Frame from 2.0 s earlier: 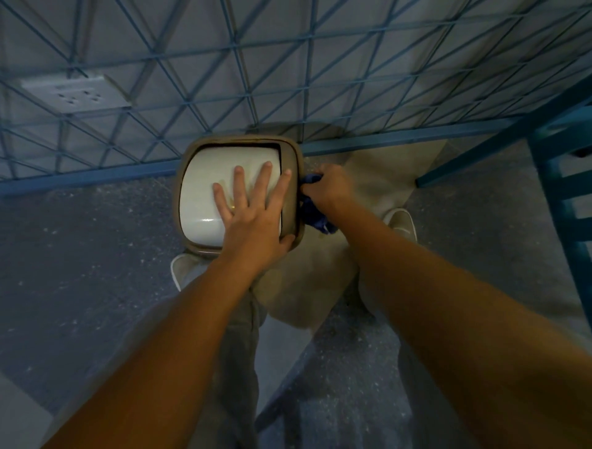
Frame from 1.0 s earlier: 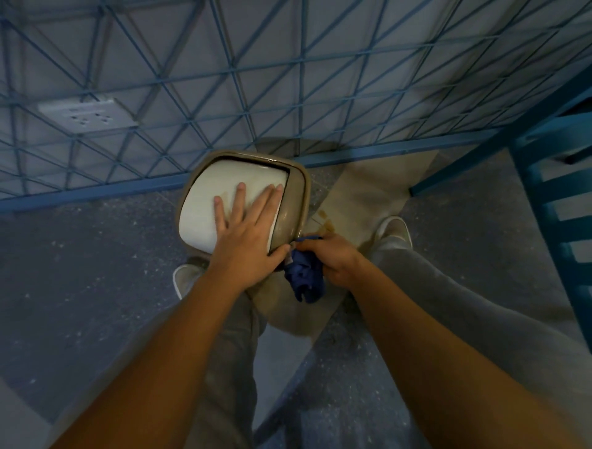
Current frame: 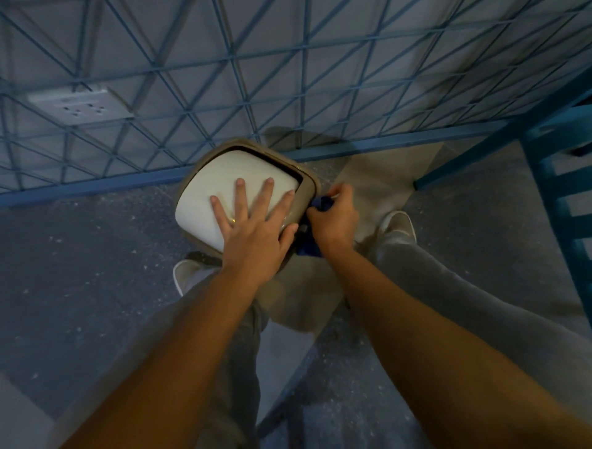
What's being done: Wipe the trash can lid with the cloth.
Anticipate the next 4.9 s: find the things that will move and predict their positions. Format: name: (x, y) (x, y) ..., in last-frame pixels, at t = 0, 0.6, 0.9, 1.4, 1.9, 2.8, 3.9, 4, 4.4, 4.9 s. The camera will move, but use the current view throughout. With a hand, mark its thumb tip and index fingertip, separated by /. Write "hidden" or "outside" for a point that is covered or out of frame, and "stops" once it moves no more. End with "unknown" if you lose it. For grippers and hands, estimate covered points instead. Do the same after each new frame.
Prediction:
brown trash can with white swing lid: (244, 202) (244, 201) (240, 201) (240, 201) (239, 199) (250, 214) stops
blue cloth with white tag: (311, 229) (312, 232) (318, 197) (314, 217) (328, 209) (316, 273) (315, 270) (312, 272) (322, 241) (336, 237)
left hand: (293, 224)/(284, 196) (291, 220)/(279, 189) (290, 217)/(278, 189) (290, 219)/(280, 191) (289, 217)/(283, 184) (288, 239)/(285, 202) (286, 239)/(283, 204) (287, 240)/(284, 207) (284, 241)/(280, 208) (267, 210)/(224, 171)
right hand: (312, 207)/(326, 195) (309, 207)/(322, 196) (310, 176)/(324, 165) (312, 192)/(321, 184) (310, 191)/(315, 188) (318, 252)/(323, 251) (310, 254)/(314, 253) (316, 251)/(317, 247) (317, 208)/(319, 206) (344, 204)/(343, 209)

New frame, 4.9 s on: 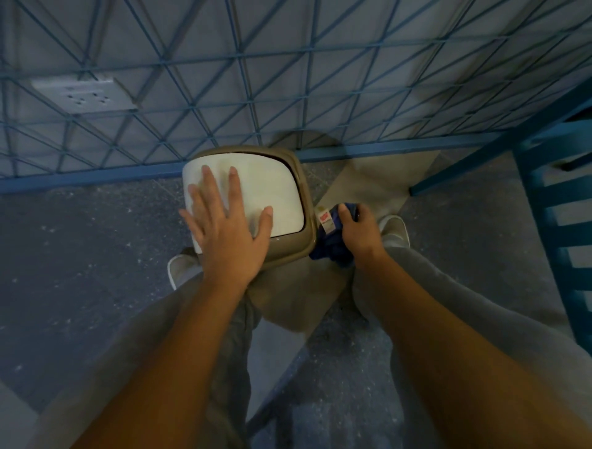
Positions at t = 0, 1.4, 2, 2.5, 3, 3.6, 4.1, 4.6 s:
brown trash can with white swing lid: (249, 206) (241, 208) (237, 210) (242, 206) (243, 206) (245, 202) (271, 206) (300, 200)
blue cloth with white tag: (334, 236) (292, 193) (148, 197) (207, 240) (230, 236) (282, 284) (255, 266) (254, 233)
left hand: (268, 205)/(227, 165) (304, 185)/(276, 151) (128, 163)/(105, 158) (178, 215)/(175, 219) (212, 201)/(208, 208) (258, 251)/(256, 246) (239, 232)/(245, 225) (248, 203)/(258, 200)
right hand: (343, 204)/(341, 209) (303, 170)/(305, 169) (231, 216)/(240, 173) (233, 252)/(228, 196) (238, 247)/(232, 194) (229, 149)/(240, 129) (301, 163)/(314, 160) (333, 199)/(354, 186)

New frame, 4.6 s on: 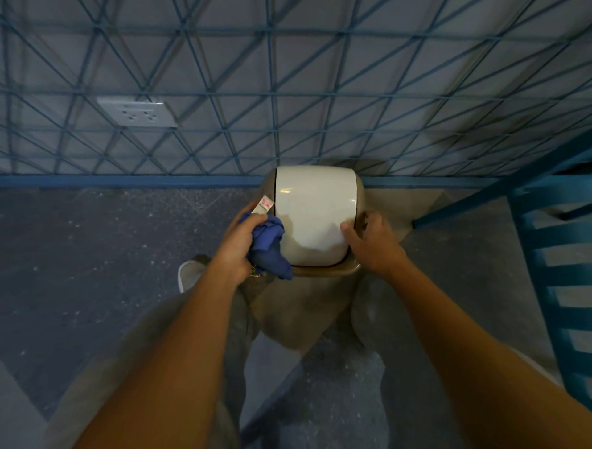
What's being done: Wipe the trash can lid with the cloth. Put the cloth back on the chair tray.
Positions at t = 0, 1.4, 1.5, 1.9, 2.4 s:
brown trash can with white swing lid: (313, 219) (492, 294) (492, 294) hidden hidden
blue cloth with white tag: (267, 244) outside outside outside outside
left hand: (266, 218)/(275, 216) outside outside outside outside
right hand: (341, 221)/(361, 212) outside outside outside outside

